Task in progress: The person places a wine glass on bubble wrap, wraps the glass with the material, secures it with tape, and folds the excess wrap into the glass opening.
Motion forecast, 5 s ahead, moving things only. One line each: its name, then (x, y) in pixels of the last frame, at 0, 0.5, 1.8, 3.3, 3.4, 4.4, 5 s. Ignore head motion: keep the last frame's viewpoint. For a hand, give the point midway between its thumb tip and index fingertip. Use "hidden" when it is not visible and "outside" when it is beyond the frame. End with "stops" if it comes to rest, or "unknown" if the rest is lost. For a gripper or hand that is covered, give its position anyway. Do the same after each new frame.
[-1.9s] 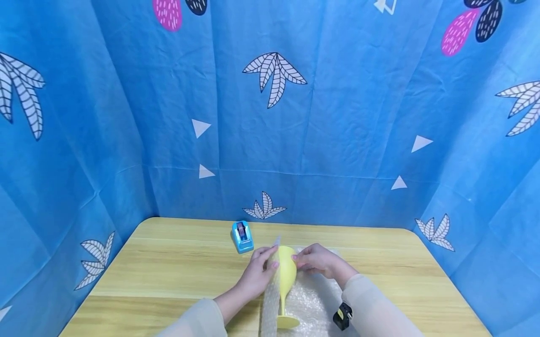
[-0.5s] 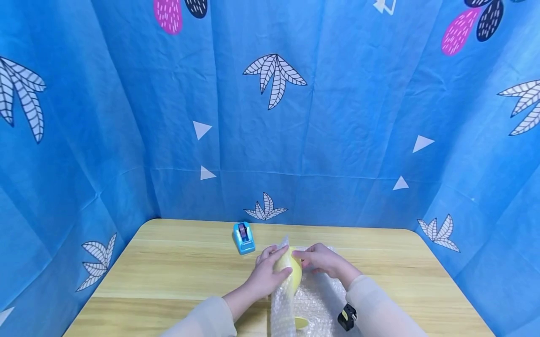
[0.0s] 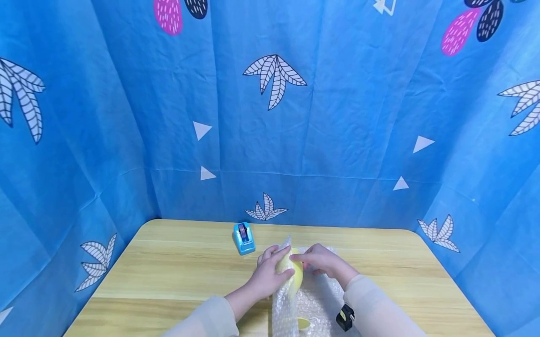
left hand: (289, 259) (276, 257) (275, 260) (274, 263) (274, 263) (282, 261) (281, 261)
right hand: (294, 264) (296, 264) (297, 267) (296, 265) (296, 265) (303, 267) (304, 269)

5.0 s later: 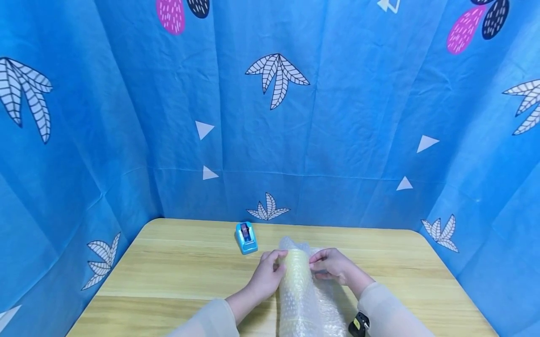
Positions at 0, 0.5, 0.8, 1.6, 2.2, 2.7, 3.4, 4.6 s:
bubble wrap sheet: (307, 294) (302, 293) (301, 293) (303, 292) (299, 291) stops

